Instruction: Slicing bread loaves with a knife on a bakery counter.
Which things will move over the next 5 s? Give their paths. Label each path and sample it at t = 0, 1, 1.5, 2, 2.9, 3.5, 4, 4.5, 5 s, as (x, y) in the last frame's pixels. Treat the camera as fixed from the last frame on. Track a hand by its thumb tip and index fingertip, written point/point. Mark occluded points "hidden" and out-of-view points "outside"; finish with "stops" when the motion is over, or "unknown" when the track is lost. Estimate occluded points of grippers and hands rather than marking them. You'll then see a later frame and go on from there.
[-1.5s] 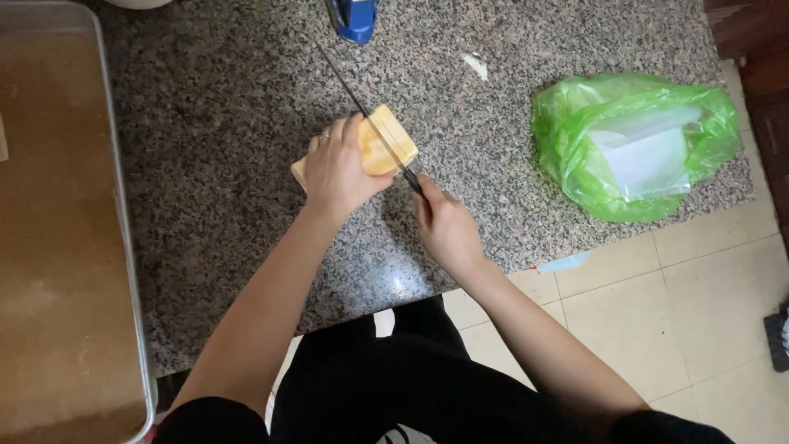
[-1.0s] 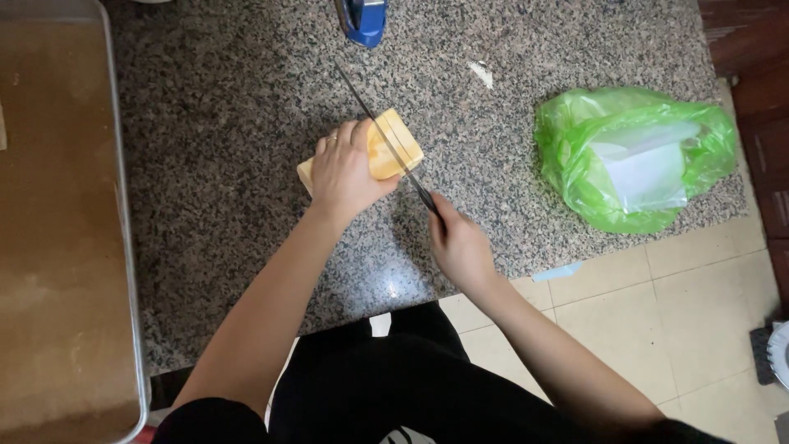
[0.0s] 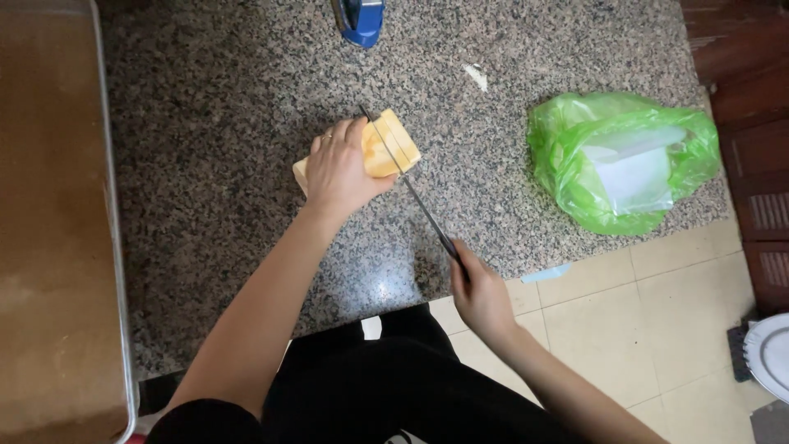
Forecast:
long bread knife with black handle: (417, 197) (397, 170) (415, 200) (422, 217) (391, 170) (411, 171) (411, 193) (390, 166) (369, 136)
right hand: (450, 264)/(449, 243) (422, 221)/(422, 202) (446, 257)/(444, 235) (449, 271)/(450, 250) (416, 218)/(415, 200) (448, 245)/(442, 220) (452, 262)/(445, 236) (434, 237)/(429, 216) (412, 211)/(409, 190)

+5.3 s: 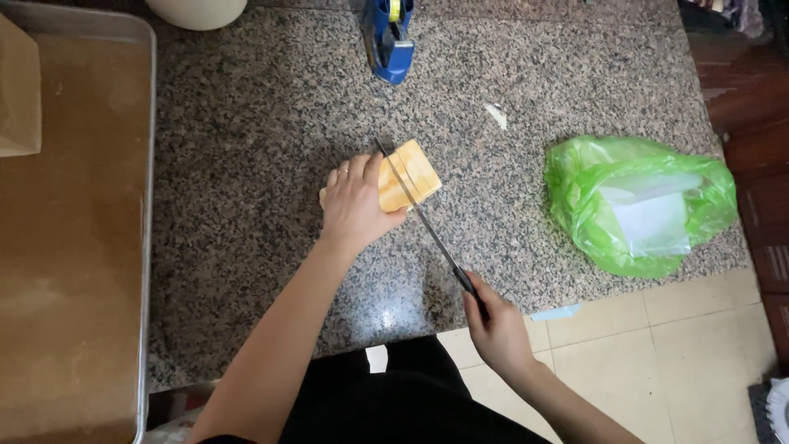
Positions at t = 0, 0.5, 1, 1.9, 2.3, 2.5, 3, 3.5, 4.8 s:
long bread knife with black handle: (429, 228) (421, 214) (399, 181) (432, 243) (413, 209) (432, 242) (429, 241) (412, 217) (425, 176)
left hand: (398, 208)/(374, 153) (398, 209)/(374, 155) (399, 211)/(374, 155) (399, 212)/(376, 159) (400, 213)/(379, 159) (400, 213)/(379, 157) (401, 214)/(381, 161) (402, 214)/(381, 161) (406, 218)/(390, 151)
right hand: (466, 299)/(465, 274) (456, 280)/(452, 258) (434, 249)/(430, 226) (462, 303)/(457, 278) (443, 262)/(440, 241) (459, 300)/(459, 274) (458, 294)/(455, 273) (438, 268)/(438, 248) (454, 263)/(453, 238)

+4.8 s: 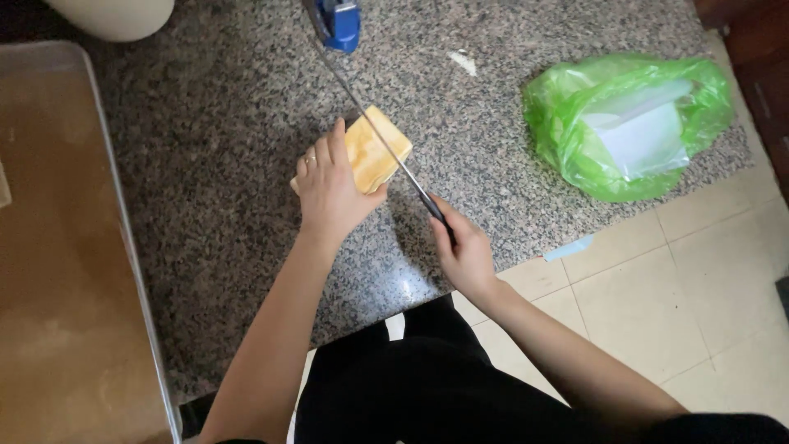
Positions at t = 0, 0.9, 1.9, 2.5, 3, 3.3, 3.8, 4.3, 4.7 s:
long bread knife with black handle: (383, 141) (410, 201) (381, 194) (367, 184) (347, 163) (402, 222) (388, 212) (360, 186) (362, 187)
left hand: (379, 189)/(344, 123) (366, 201)/(330, 147) (354, 202)/(321, 147) stops
right hand: (432, 222)/(427, 198) (456, 256)/(445, 232) (422, 241)/(415, 220) (411, 232)/(403, 211) (392, 215)/(385, 196) (444, 267)/(437, 245) (429, 257)/(422, 236) (398, 225)/(393, 205) (400, 232)/(393, 212)

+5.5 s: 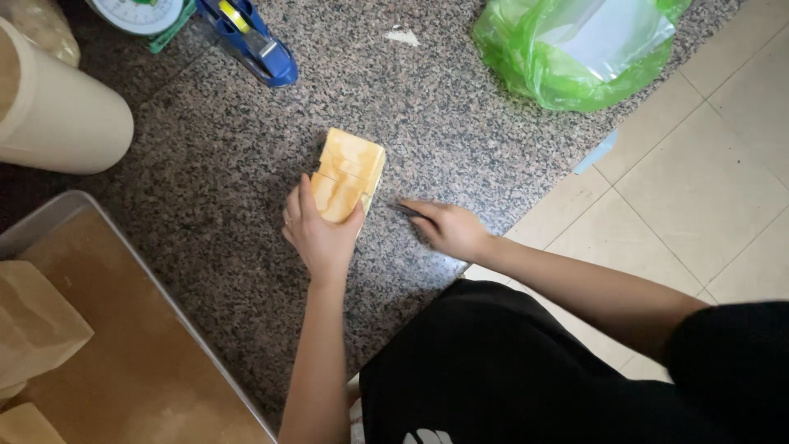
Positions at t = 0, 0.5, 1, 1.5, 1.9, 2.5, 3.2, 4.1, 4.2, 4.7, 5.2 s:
long bread knife with black handle: (369, 196) (358, 187) (362, 196) (382, 200) (380, 205) (346, 196) (328, 190) (395, 214) (395, 215) (392, 212) (354, 200)
right hand: (416, 220)/(403, 206) (399, 214)/(390, 201) (405, 218)/(396, 205) (440, 231)/(428, 215) (437, 236)/(425, 217) (399, 223)/(387, 204) (390, 217)/(374, 203) (454, 245)/(434, 225) (453, 246)/(436, 226) (446, 242)/(430, 223) (406, 231)/(392, 213)

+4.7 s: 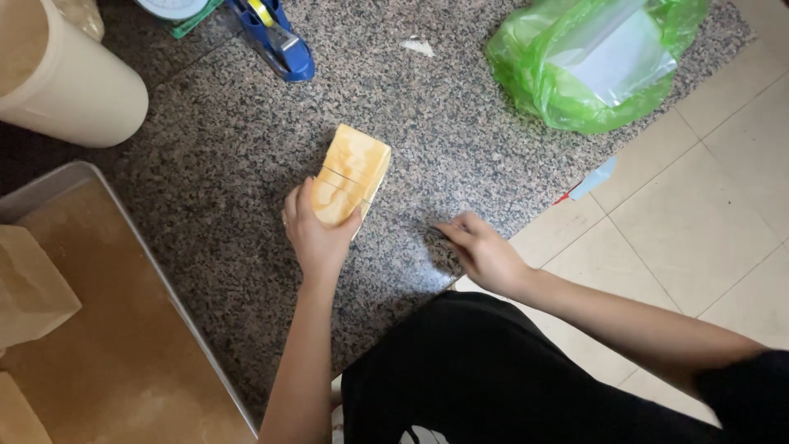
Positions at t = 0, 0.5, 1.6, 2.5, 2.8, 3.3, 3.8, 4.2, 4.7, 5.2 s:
long bread knife with black handle: (397, 213) (360, 197) (355, 200) (390, 218) (351, 202) (373, 201) (387, 214) (358, 203) (388, 217) (397, 221)
left hand: (357, 214)/(313, 179) (359, 218)/(316, 181) (358, 220)/(318, 182) (358, 216)/(314, 182) (359, 218)/(315, 182) (366, 228)/(308, 189) (366, 223)/(318, 184) stops
right hand: (447, 248)/(433, 227) (409, 233)/(397, 215) (395, 229)/(386, 212) (446, 250)/(423, 232) (407, 227)/(381, 213) (436, 241)/(407, 221) (451, 252)/(421, 232) (427, 241)/(397, 224) (451, 253)/(418, 232) (460, 259)/(425, 236)

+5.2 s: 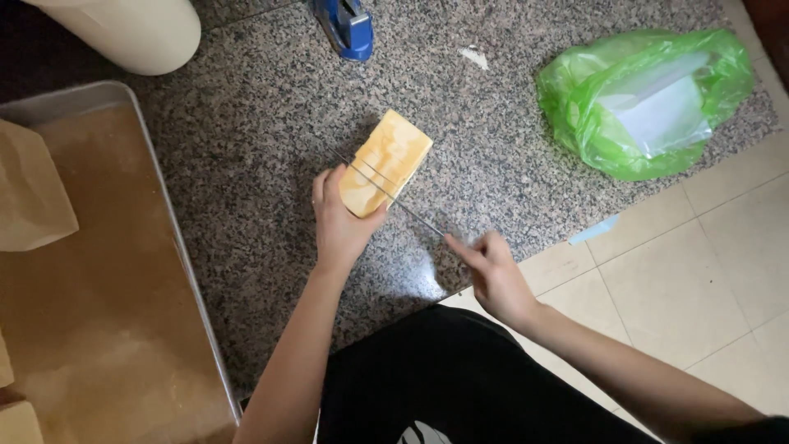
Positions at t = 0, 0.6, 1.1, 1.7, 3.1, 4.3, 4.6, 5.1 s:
long bread knife with black handle: (417, 216) (413, 213) (373, 186) (374, 183) (413, 224) (403, 211) (394, 205) (387, 201)
right hand: (469, 266)/(442, 235) (467, 256)/(438, 229) (425, 228)/(397, 200) (420, 227)/(394, 200) (458, 259)/(434, 240) (466, 260)/(439, 237) (456, 253)/(429, 233) (446, 248)/(421, 225)

